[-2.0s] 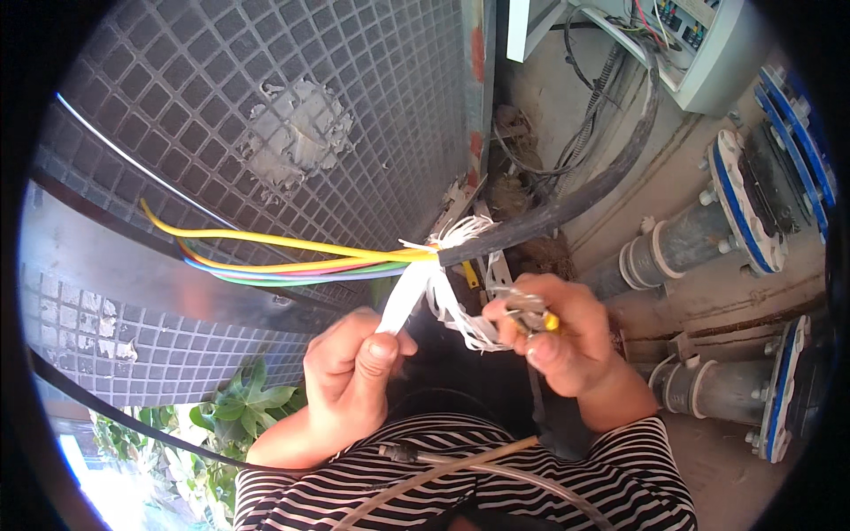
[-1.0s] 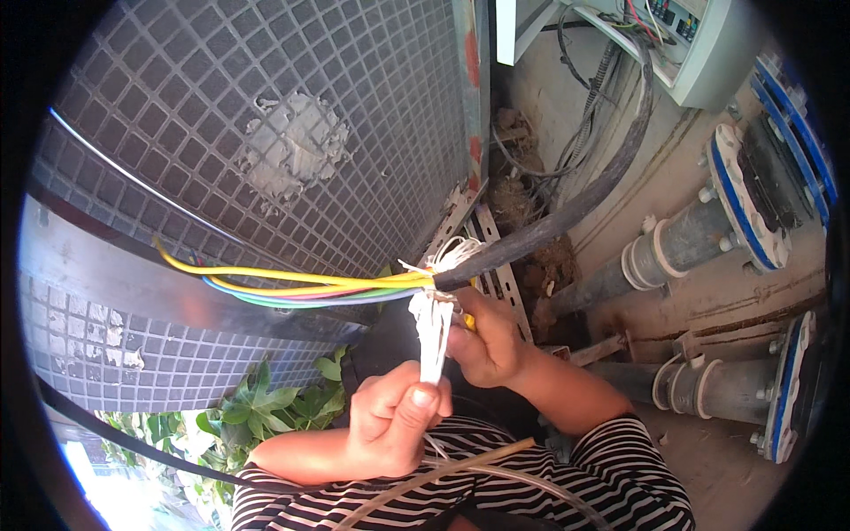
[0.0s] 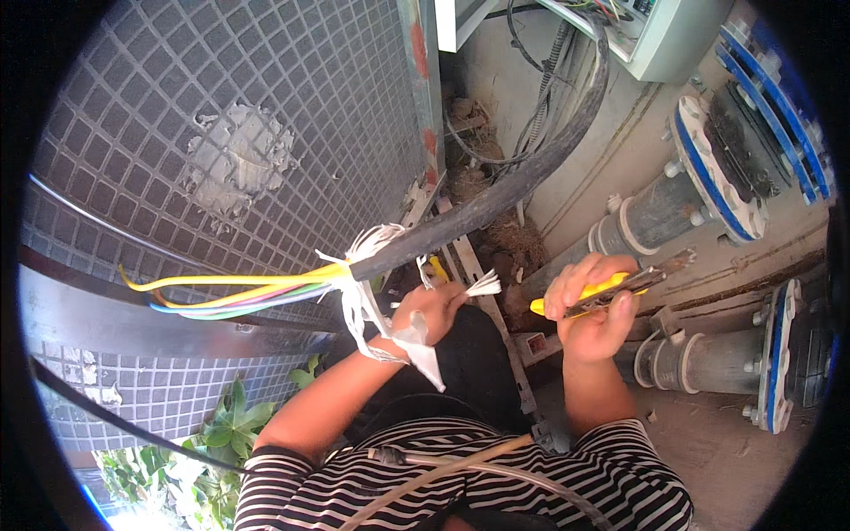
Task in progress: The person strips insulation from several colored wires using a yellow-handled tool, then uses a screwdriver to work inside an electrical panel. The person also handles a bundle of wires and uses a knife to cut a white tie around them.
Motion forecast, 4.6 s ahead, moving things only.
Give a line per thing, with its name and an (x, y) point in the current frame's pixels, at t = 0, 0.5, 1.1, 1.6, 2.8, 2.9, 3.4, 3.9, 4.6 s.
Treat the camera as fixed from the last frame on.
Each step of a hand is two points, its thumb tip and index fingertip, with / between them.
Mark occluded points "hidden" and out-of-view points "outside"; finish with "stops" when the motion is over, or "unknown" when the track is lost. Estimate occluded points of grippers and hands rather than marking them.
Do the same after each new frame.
yellow utility knife: (608, 288) (557, 308) (445, 297) (425, 289) (464, 273) (444, 286) (473, 263) (517, 229) (574, 311)
black cable with colored wires: (356, 271) (356, 271) (380, 272) (385, 278) (393, 293) stops
white cable filler strands: (483, 284) (507, 245) stops
white cable wrap with strands: (398, 342) (398, 342) (379, 331) (408, 330) (411, 331) (414, 331) (418, 327) (441, 309) (520, 250)
left hand: (463, 303)/(464, 295) (330, 246)/(353, 221) (379, 346)/(404, 347) (421, 344)/(417, 316) (414, 348)/(421, 328) (412, 347)/(421, 327) (408, 342)/(418, 323) (431, 326)/(428, 317) (393, 375)/(419, 366)
right hand: (631, 300)/(591, 275) (578, 324)/(528, 298) (448, 318)/(435, 284) (446, 301)/(444, 264) (476, 277)/(470, 252) (462, 290)/(456, 263) (475, 272)/(471, 239) (530, 243)/(527, 216) (601, 311)/(541, 314)

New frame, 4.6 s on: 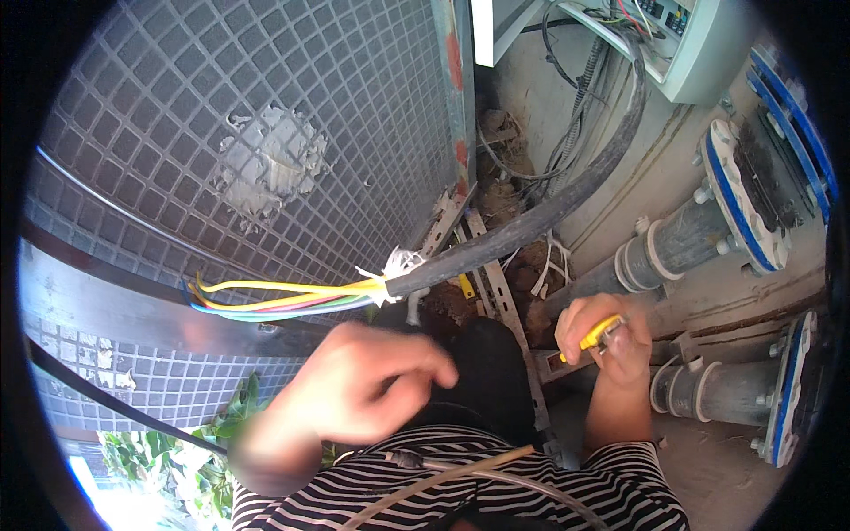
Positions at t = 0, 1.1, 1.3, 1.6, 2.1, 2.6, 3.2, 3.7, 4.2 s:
yellow utility knife: (600, 333) (432, 394) (417, 405) (393, 427) (655, 316) (640, 329) (489, 312) (459, 240) (420, 254)
black cable with colored wires: (393, 287) (409, 287) (406, 289) (411, 292) stops
white cable filler strands: (402, 262) (305, 235) (307, 244) (275, 248) (400, 357) hidden hidden hidden hidden
left hand: (416, 384)/(443, 378) (352, 267)/(340, 252) (356, 277)/(339, 262) (322, 288)/(311, 265) (458, 357)/(451, 352) (443, 290)/(446, 230) (452, 325)/(457, 308) (452, 262)/(446, 259) (410, 279)/(404, 270)
right hand: (627, 336)/(567, 334) (459, 428)/(391, 390) (437, 435)/(376, 401) (418, 431)/(353, 413) (699, 337)/(653, 279) (664, 347)/(634, 309) (493, 295)/(476, 289) (491, 272)/(491, 260) (460, 307)/(464, 291)

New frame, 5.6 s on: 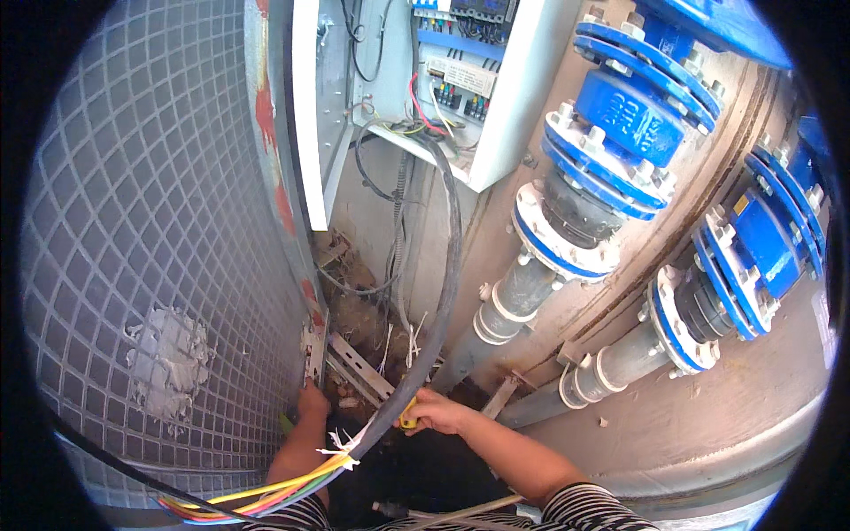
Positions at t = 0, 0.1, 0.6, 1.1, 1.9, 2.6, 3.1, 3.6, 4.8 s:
yellow-handled screwdriver: (409, 412) (421, 405) (462, 377) (523, 363) (470, 160) (463, 164) (455, 176) (473, 119) (413, 134)
black cable with colored wires: (355, 454) (355, 454) (355, 454) (347, 445) (339, 135) (358, 106) (373, 154) (412, 92) (423, 98)
left hand: (324, 398)/(309, 380) (328, 392)/(312, 376) (346, 358)/(317, 325) (229, 503)/(265, 482) (132, 12)/(264, 87) outside unknown
right hand: (403, 414)/(395, 406) (404, 402)/(402, 405) (434, 368)/(437, 383) (463, 325)/(469, 271) (422, 146)/(416, 137) (409, 152)/(422, 124) (391, 158)/(402, 139) (421, 106)/(422, 98) (382, 128)/(420, 96)

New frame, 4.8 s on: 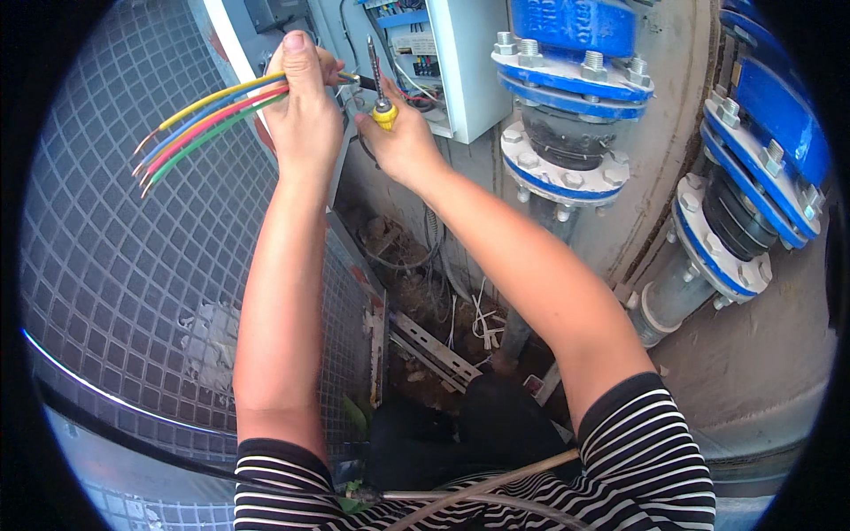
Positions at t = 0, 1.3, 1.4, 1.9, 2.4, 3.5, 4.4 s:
yellow-handled screwdriver: (384, 113) (441, 189) (442, 192) (497, 220) (501, 250) (487, 246) (471, 240)
black cable with colored wires: (361, 82) (395, 154) (396, 156) (385, 147) (392, 123) (379, 98) (377, 97)
left hand: (288, 36)/(325, 67) (417, 256)/(405, 252) (417, 256)/(405, 257) (401, 238)/(389, 224) (381, 183)/(393, 132) (396, 54)/(373, 58) (399, 145)/(397, 122)
right hand: (353, 117)/(382, 79) (404, 199)/(411, 215) (407, 203)/(413, 216) (467, 222)/(438, 214) (460, 246)/(451, 241) (446, 239)/(438, 238) (434, 243)/(429, 233)

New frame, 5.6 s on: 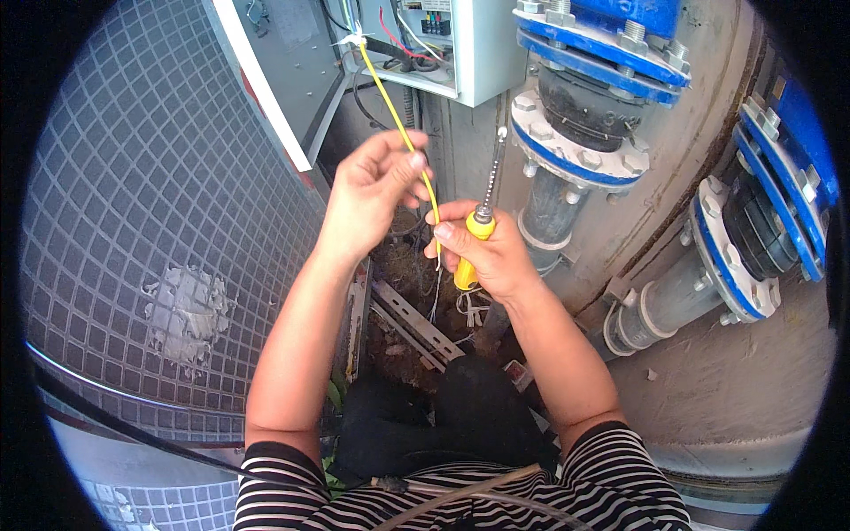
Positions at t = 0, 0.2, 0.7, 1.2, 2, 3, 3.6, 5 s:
yellow-handled screwdriver: (481, 224) (478, 226) (467, 222) (469, 225) (470, 218) (455, 253) (417, 283) hidden
black cable with colored wires: (363, 41) (363, 42) (359, 30) (365, 58) (365, 36) (366, 54) (335, 21) outside
electrical panel door: (290, 60) (290, 60) (290, 60) (256, 23) (240, 26) (255, 13) stops
left hand: (422, 154)/(425, 142) (425, 164)/(427, 157) (399, 146)/(396, 126) (251, 127)/(243, 81) (286, 105)/(224, 80) (375, 117)/(390, 116) (380, 145)/(385, 145) (191, 303)/(213, 250)
right hand: (437, 226)/(427, 218) (434, 230)/(426, 217) (422, 226)/(418, 204) (444, 232)/(454, 226) (435, 225)/(441, 213) (419, 254)/(423, 259) (364, 282)/(376, 294) unknown

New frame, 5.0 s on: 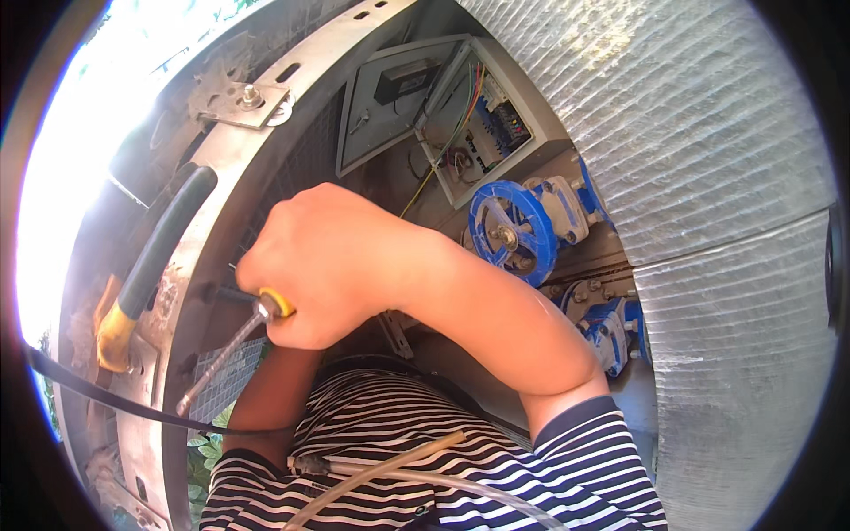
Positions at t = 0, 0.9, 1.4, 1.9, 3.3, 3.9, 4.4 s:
yellow-handled screwdriver: (272, 307) (422, 191) (410, 192) (409, 196) (400, 186) (394, 187) (401, 185)
left hand: (359, 281)/(359, 259) (346, 278)/(348, 270) (333, 277)/(334, 270) (339, 294)/(338, 288) (304, 347)/(303, 340) (289, 324)/(281, 322) (299, 345)/(303, 342)
right hand: (286, 316)/(285, 294) (425, 210)/(428, 200) (417, 206)/(415, 192) (414, 211)/(416, 197) (398, 210)/(406, 192) stops

